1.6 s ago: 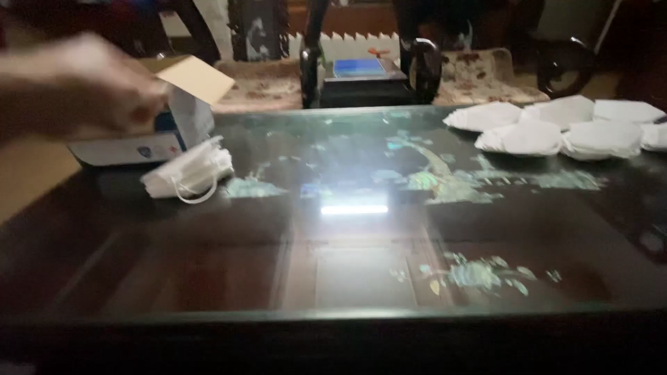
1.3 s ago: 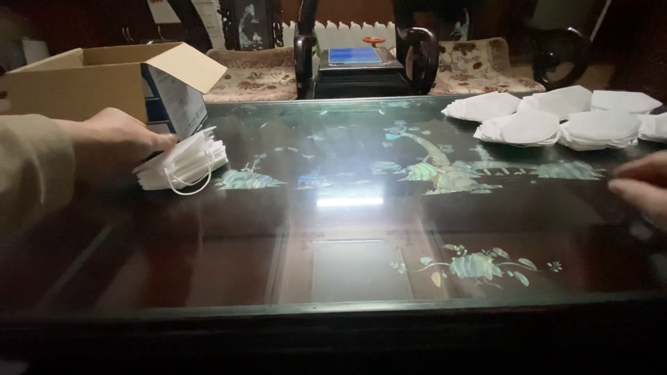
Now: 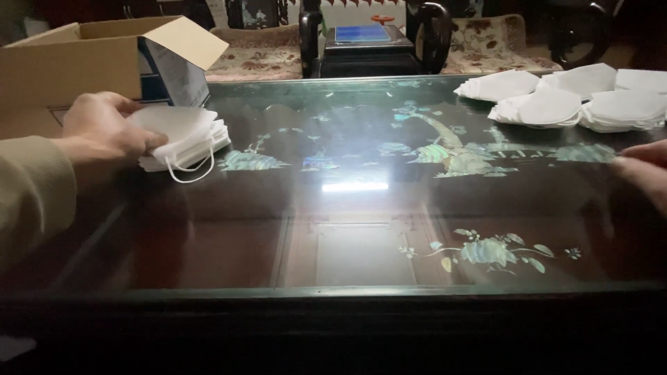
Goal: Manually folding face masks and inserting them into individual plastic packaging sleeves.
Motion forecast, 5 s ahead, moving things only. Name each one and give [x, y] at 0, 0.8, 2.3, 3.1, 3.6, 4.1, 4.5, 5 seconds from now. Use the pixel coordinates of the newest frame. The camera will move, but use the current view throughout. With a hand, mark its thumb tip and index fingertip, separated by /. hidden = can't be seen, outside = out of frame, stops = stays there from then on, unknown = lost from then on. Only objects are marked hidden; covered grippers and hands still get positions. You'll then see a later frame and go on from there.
white folded face mask: [172, 125] [183, 117] [384, 132] [349, 147] [351, 148] [350, 146] [307, 142] [367, 166]
left hand: [168, 142]/[138, 112] [165, 139]/[151, 130] [375, 159]/[379, 158] [338, 153]/[343, 143] [342, 136]/[327, 145] [338, 135]/[326, 144] [295, 141]/[297, 136] [356, 148]/[346, 151]
right hand: [610, 163]/[611, 158] [589, 176]/[590, 167] [394, 154]/[398, 149] [524, 112]/[526, 121] unknown

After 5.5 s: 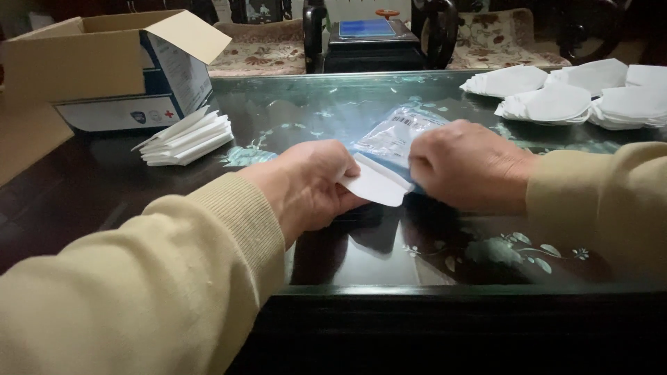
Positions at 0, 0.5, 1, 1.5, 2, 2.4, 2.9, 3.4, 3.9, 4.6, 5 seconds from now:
white folded face mask: hidden hidden hidden hidden [178, 129] [178, 129] [179, 125] [236, 39] [387, 148] [389, 118] [384, 149]
blue and clear plastic mask pouch: [399, 144] [410, 148] [422, 174] [428, 176] [610, 179] [616, 179] [627, 179] [643, 180] stops
left hand: [357, 163]/[344, 165] [384, 145]/[385, 150] [410, 149]/[408, 154] [409, 175]/[378, 162] [365, 155]/[359, 152] [160, 114]/[147, 111] [178, 145]/[138, 138] [208, 35]/[196, 43] [381, 135]/[383, 147] [379, 155]/[383, 156] [329, 119]/[370, 137]
right hand: [417, 160]/[424, 181] [414, 169]/[414, 197] [429, 148]/[431, 128] [406, 165]/[407, 142] [614, 185]/[605, 169] unknown

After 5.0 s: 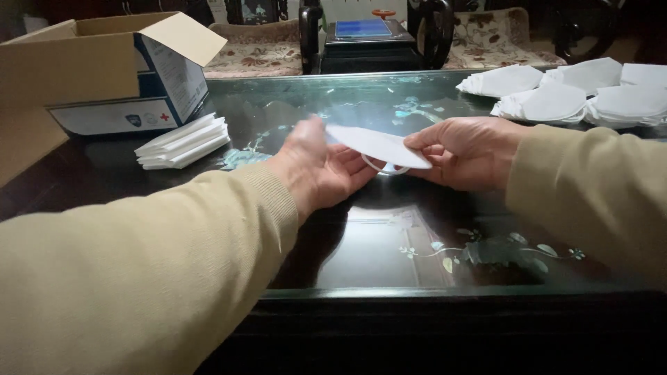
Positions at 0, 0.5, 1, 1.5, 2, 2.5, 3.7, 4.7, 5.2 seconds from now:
white folded face mask: [379, 146] [380, 154] [382, 155] [399, 141] [450, 166] [443, 182] hidden hidden hidden
blue and clear plastic mask pouch: [635, 175] [635, 175] [631, 167] [544, 149] [481, 145] [477, 175] [484, 187] [642, 183] [645, 184]
left hand: [325, 117]/[366, 135] [368, 144]/[373, 146] [370, 147]/[376, 145] [386, 135]/[390, 129] [438, 162]/[436, 159] [435, 151]/[449, 150] [421, 165]/[420, 167] [175, 153]/[138, 149] [178, 154]/[138, 152]
right hand: [404, 143]/[400, 144] [608, 135]/[619, 134] [600, 182]/[625, 176] [557, 186]/[543, 174] [487, 150]/[489, 167] [457, 157]/[464, 176] [471, 179]/[461, 153] [651, 179]/[646, 162] [652, 183]/[648, 165]

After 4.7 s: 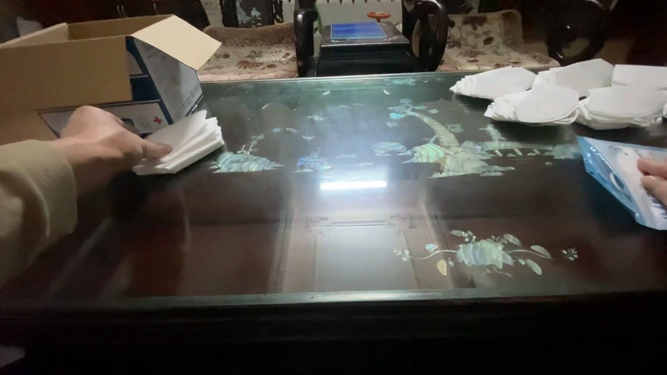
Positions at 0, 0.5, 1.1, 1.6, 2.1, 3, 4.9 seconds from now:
white folded face mask: [177, 133] [177, 133] [276, 43] [383, 124] [384, 120] [384, 148] hidden
blue and clear plastic mask pouch: [631, 179] [633, 180] [633, 186] hidden hidden hidden [472, 183]
left hand: [171, 153]/[133, 150] [174, 154]/[134, 153] [246, 57]/[244, 65] [381, 141]/[378, 151] [379, 151]/[383, 151] [374, 141]/[375, 136] [433, 185]/[426, 185]
right hand: [639, 176]/[634, 159] [640, 179]/[636, 161] [549, 51]/[529, 72] [394, 132]/[394, 143] [420, 125]/[404, 143] [467, 118]/[476, 116] [461, 156]/[467, 131]

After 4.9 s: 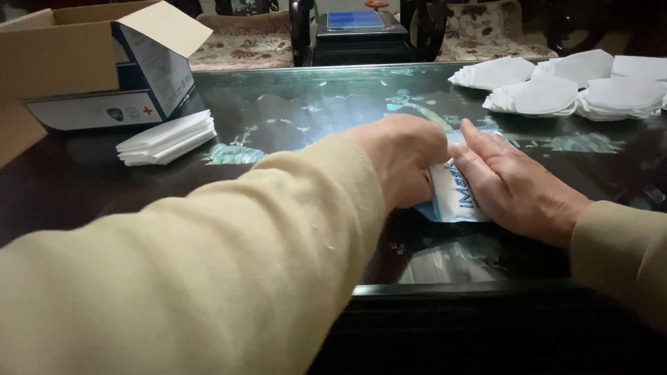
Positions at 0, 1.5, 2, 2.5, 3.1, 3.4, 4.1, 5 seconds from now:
white folded face mask: [165, 128] [165, 128] [164, 131] [206, 30] [395, 137] [393, 116] [394, 144] [402, 150]
blue and clear plastic mask pouch: [467, 177] hidden hidden [632, 171] hidden hidden hidden [629, 165]
left hand: [428, 179]/[420, 178] [200, 116]/[199, 105] [154, 148]/[122, 144] [176, 37]/[172, 37] [387, 146]/[394, 148] [389, 151]/[394, 152] [355, 124]/[368, 132] [392, 143]/[401, 141]

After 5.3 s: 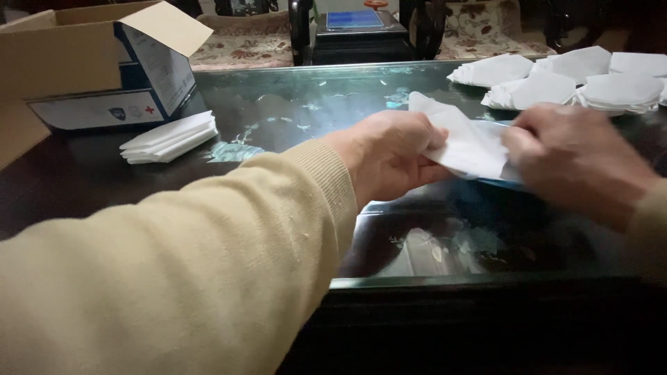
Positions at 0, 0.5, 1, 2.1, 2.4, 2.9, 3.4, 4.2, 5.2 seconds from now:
white folded face mask: [462, 141] [422, 148] hidden hidden hidden hidden hidden hidden hidden
white folded face mask: hidden hidden [169, 130] [169, 130] [169, 130] [172, 132] [235, 35] [389, 117] [391, 142]
blue and clear plastic mask pouch: [505, 156] [469, 160] [442, 166] [478, 177] [618, 171] [622, 169] [628, 167] hidden hidden
left hand: [438, 136]/[448, 135] [396, 150]/[400, 149] [420, 121]/[423, 137] [365, 150]/[357, 158] [360, 146]/[361, 143] [162, 145]/[112, 153] [203, 31]/[192, 37] [389, 140]/[395, 148] [386, 125]/[391, 127]
right hand: [511, 135]/[513, 153] [444, 134]/[450, 158] [445, 120]/[443, 130] [479, 180]/[485, 189] [629, 167]/[619, 151] unknown

